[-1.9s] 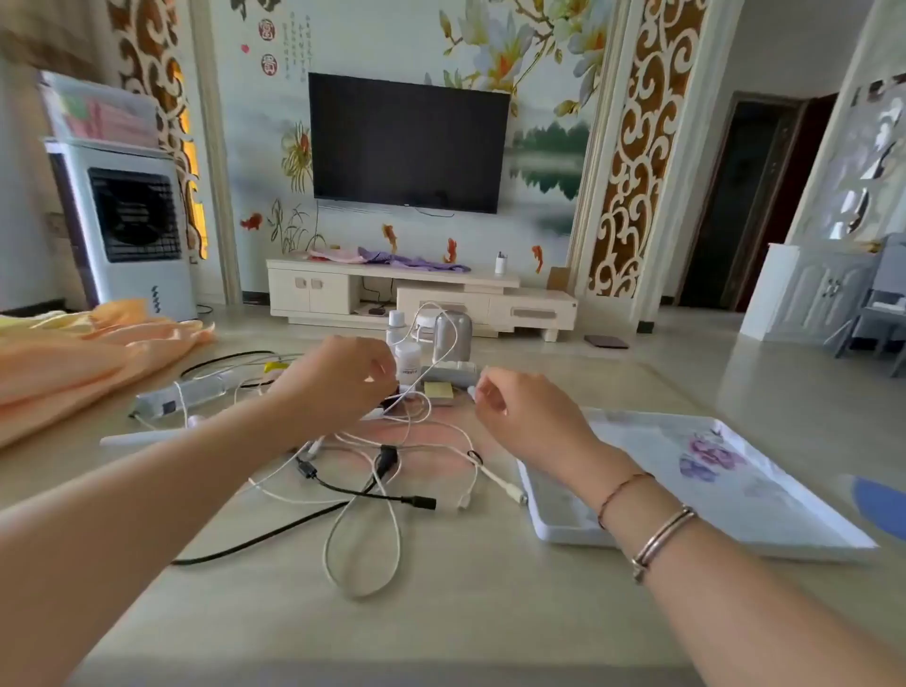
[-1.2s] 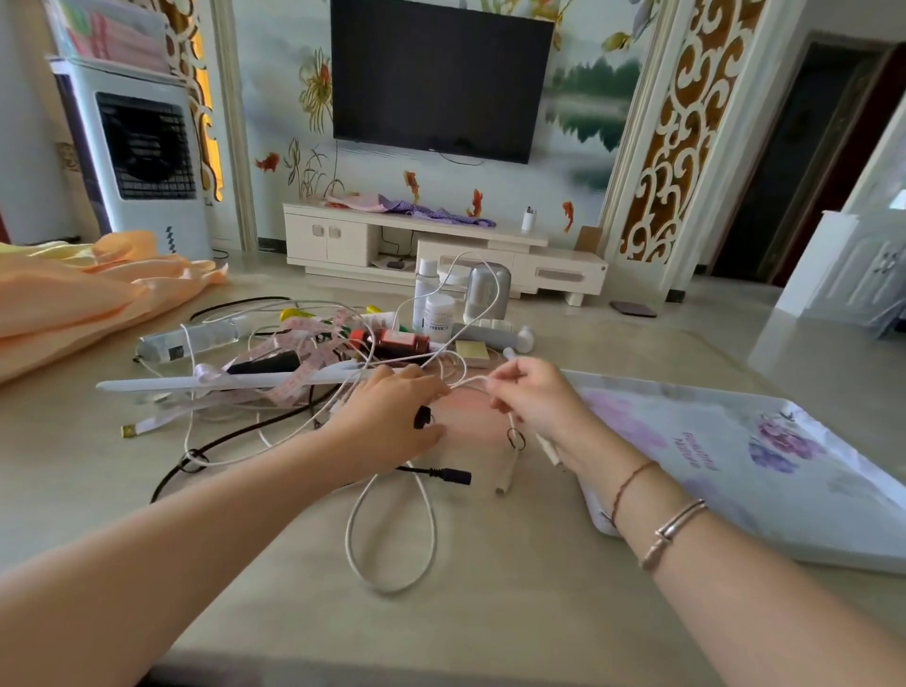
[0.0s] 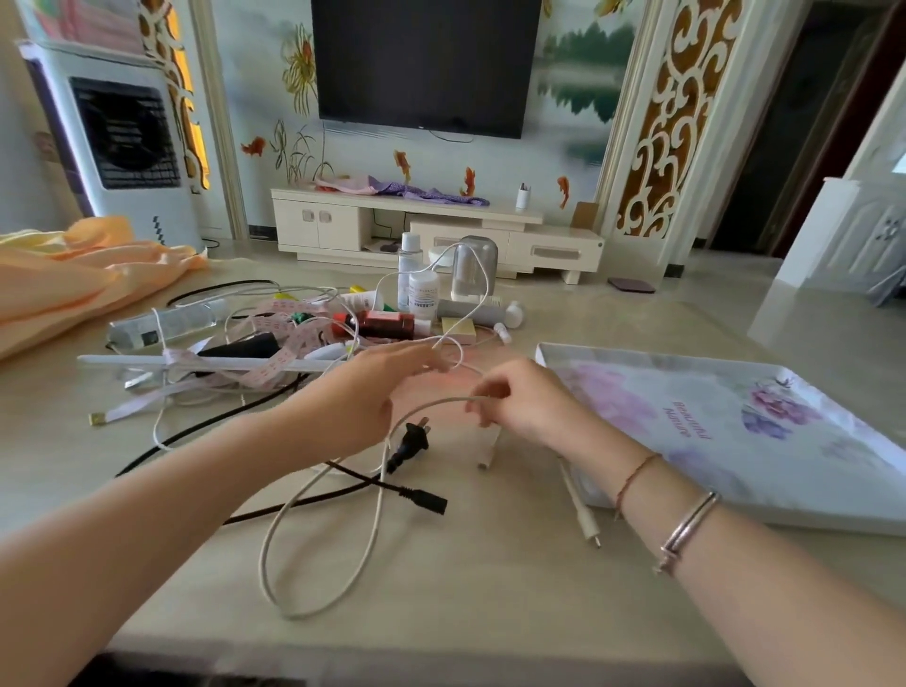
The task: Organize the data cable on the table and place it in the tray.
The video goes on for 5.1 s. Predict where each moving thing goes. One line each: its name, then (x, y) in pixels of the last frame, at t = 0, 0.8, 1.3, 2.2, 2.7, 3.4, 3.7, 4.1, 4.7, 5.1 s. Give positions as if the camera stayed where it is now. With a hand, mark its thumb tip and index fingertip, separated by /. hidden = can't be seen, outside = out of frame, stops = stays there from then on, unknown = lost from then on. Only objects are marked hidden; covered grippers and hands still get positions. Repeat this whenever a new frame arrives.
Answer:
thick off-white data cable: (381, 489) (496, 294) (546, 370) (551, 334) (560, 346) (574, 351) (529, 373) (513, 432) (579, 365) (566, 358)
short black adapter cable: (375, 482) (438, 405) (441, 357) (456, 400) (420, 477) stops
left hand: (368, 392)/(447, 363) (445, 411)/(440, 409) (448, 365)/(461, 384) (423, 369)/(437, 381) (487, 456)/(484, 391) (400, 398)/(412, 377) (381, 376)/(398, 373) (457, 349)/(449, 348) (440, 356)/(443, 372) (461, 337)/(469, 355)
right hand: (471, 401)/(462, 406) (539, 305)/(505, 291) (531, 322)/(521, 294) (588, 327)/(615, 324) (568, 305)/(558, 305) (541, 336)/(518, 338) (493, 371)/(496, 371) (445, 391)/(471, 396) (556, 332)/(528, 334) (526, 307)/(510, 323)

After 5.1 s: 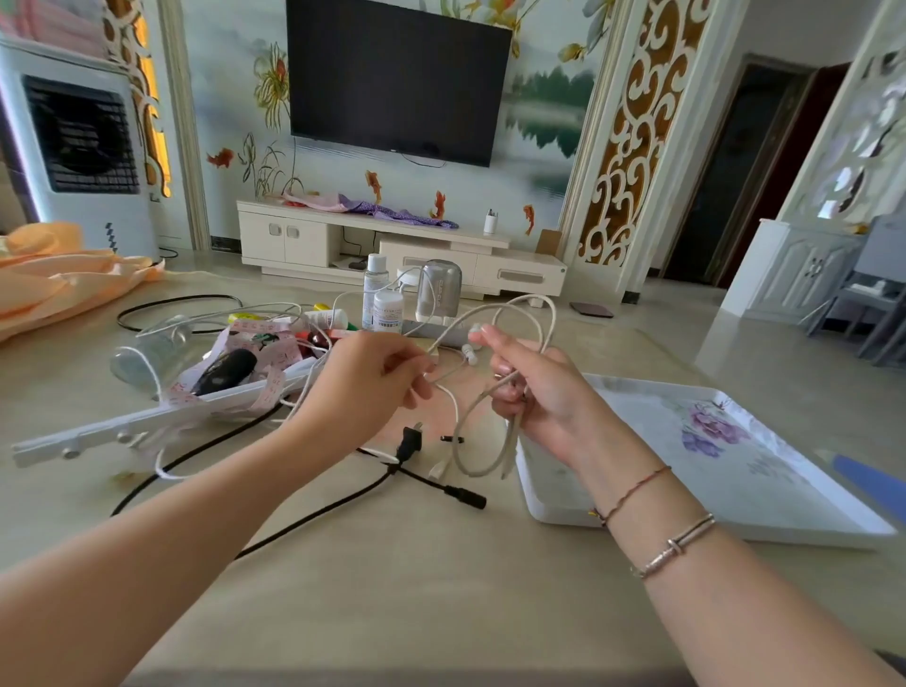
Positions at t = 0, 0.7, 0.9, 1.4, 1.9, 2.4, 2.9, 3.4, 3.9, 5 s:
thick off-white data cable: (517, 380) (572, 373) (574, 378) (515, 397) (547, 380) (553, 394) (526, 404) (510, 405) (496, 412) (450, 386)
black elastic hair tie: hidden hidden hidden hidden hidden (411, 359) (380, 355) (426, 394) (432, 397) hidden
left hand: (420, 358)/(427, 375) (427, 417)/(425, 440) (415, 425)/(403, 443) (453, 393)/(440, 398) (420, 387)/(425, 370) (403, 356)/(416, 356) (372, 347)/(381, 349) (430, 396)/(422, 388) (434, 393)/(443, 379) (405, 316)/(428, 366)
right hand: (481, 331)/(467, 345) (566, 325)/(557, 343) (558, 330)/(554, 353) (452, 394)/(464, 396) (500, 365)/(486, 368) (501, 373)/(488, 377) (467, 381)/(461, 395) (466, 391)/(461, 385) (449, 413)/(454, 385) (424, 439)/(450, 445)

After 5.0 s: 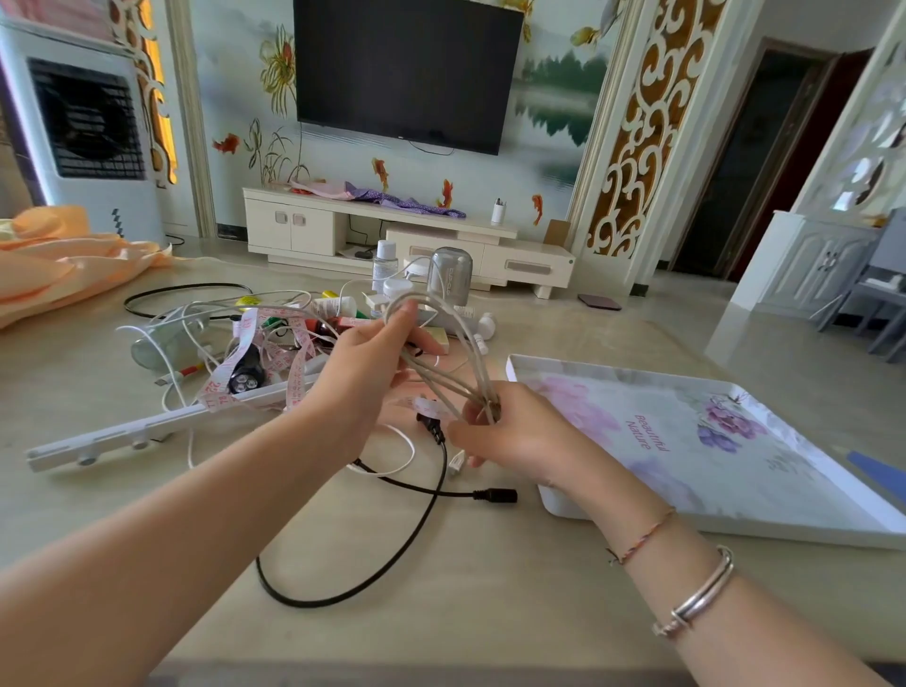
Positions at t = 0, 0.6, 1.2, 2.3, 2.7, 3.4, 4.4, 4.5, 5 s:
thick off-white data cable: (464, 375) (415, 358) (382, 357) (378, 363) (410, 411) (418, 450) (476, 422) (493, 416) (652, 409)
black elastic hair tie: hidden hidden (425, 351) (465, 387) (502, 366) (482, 389) (491, 409) (503, 408) (641, 410)
left hand: (418, 302)/(443, 354) (480, 364)/(463, 381) (419, 346)/(443, 339) (427, 356)/(430, 345) (463, 393)/(462, 379) (475, 461)/(454, 472) (482, 425)/(452, 458) (485, 415)/(464, 450) (586, 398)/(585, 388)
right hand: (437, 429)/(464, 436) (430, 399)/(444, 395) (458, 366)/(463, 377) (504, 392)/(493, 404) (524, 355)/(517, 329) (462, 379)/(446, 380) (476, 409)/(493, 414) (489, 408)/(500, 413) (636, 394)/(630, 402)

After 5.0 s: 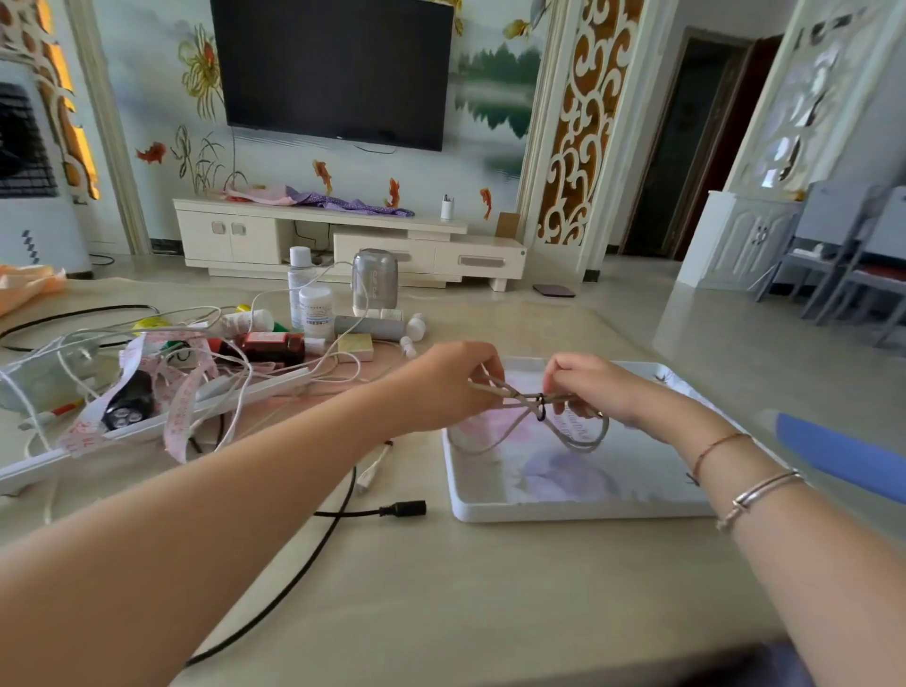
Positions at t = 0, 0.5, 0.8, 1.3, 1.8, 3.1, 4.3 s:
thick off-white data cable: (535, 408) (533, 423) (523, 426) (517, 428) stops
short black adapter cable: (361, 513) (361, 513) (361, 513) (361, 513) (361, 513) (329, 385) (497, 393)
black elastic hair tie: (539, 407) (545, 421) stops
left hand: (499, 397)/(499, 386) (537, 454)/(528, 402) (497, 451)/(507, 403) (311, 418)/(319, 371) (260, 443)/(250, 430) (274, 451)/(272, 444) (466, 410)/(469, 412)
right hand: (553, 387)/(546, 396) (556, 428)/(532, 415) (540, 436)/(538, 407) (412, 393)/(402, 373) (299, 447)/(284, 444) (391, 351)/(395, 354) (572, 400)/(555, 395)

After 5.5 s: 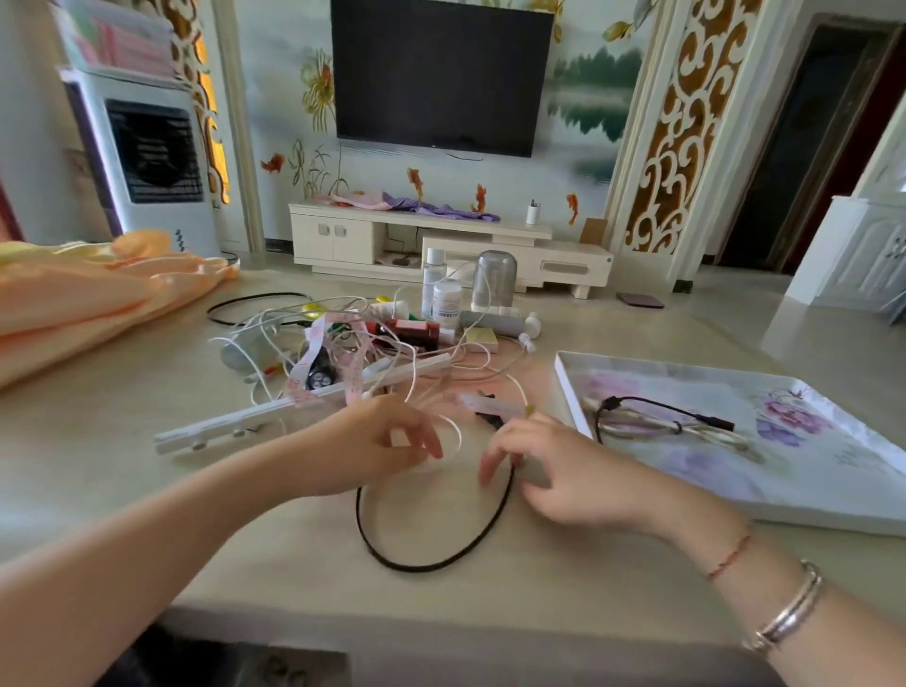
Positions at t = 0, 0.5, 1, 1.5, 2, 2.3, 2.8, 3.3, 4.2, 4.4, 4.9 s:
long black power cord: (432, 567) (425, 549) (480, 489) (541, 478) (568, 486) (541, 466) (617, 337) (573, 379) (583, 397) (553, 420) (625, 358)
left hand: (430, 450)/(446, 454) (422, 416)/(421, 418) (407, 396)/(412, 398) (451, 474)/(486, 466) (508, 398)/(505, 392) (508, 379)/(500, 375) (463, 368)/(467, 363) (540, 375)/(533, 401) (513, 419)/(517, 405) (527, 420)/(529, 404) (473, 380)/(479, 373)
right hand: (531, 475)/(477, 477) (531, 459)/(499, 459) (551, 363)/(537, 367) (596, 331)/(582, 321) (540, 375)/(545, 360) (508, 405)/(528, 419) (624, 309)/(616, 330) (523, 351)/(520, 373) (563, 373)/(566, 385) (524, 408)/(520, 412) (599, 345)/(584, 361)

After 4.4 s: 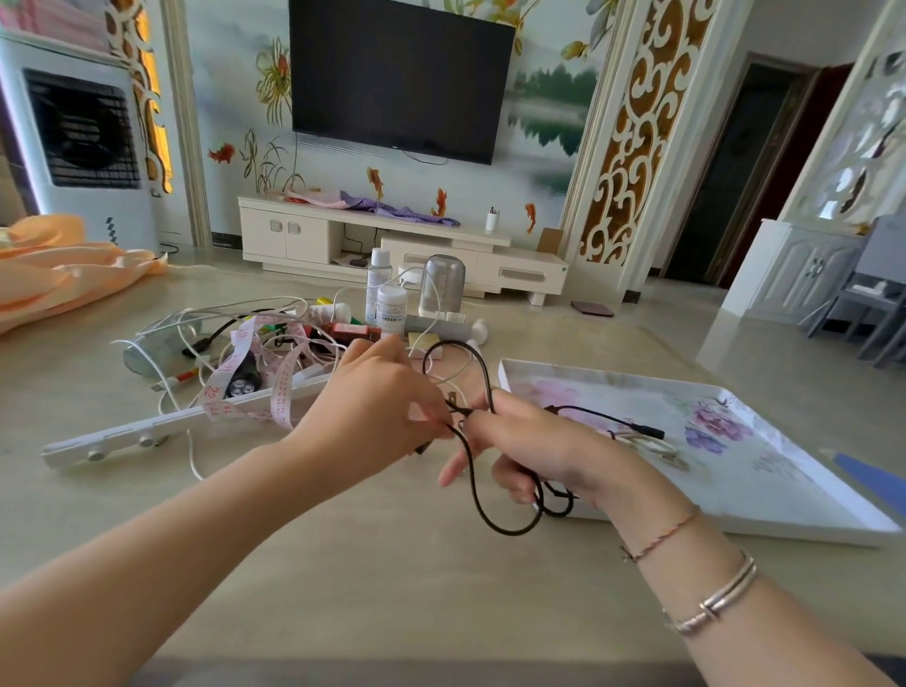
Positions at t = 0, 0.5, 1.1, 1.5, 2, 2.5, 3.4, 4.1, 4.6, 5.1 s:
long black power cord: (488, 432) (560, 368) (512, 396) (559, 369) (494, 419) (534, 394) (538, 393) (520, 415) (516, 401) (626, 372)
left hand: (459, 433)/(461, 416) (407, 389)/(414, 382) (473, 407)/(466, 426) (415, 423)/(426, 413) (446, 432)/(448, 421) (363, 398)/(384, 381) (418, 315)/(436, 347) (494, 384)/(475, 409) (492, 442)/(482, 426) (611, 376)/(632, 364)
right hand: (455, 420)/(453, 424) (534, 355)/(519, 371) (451, 378)/(448, 394) (537, 339)/(535, 358) (433, 441)/(461, 452) (495, 395)/(486, 414) (491, 404)/(464, 393) (504, 441)/(506, 445) (518, 421)/(508, 423) (643, 388)/(641, 375)

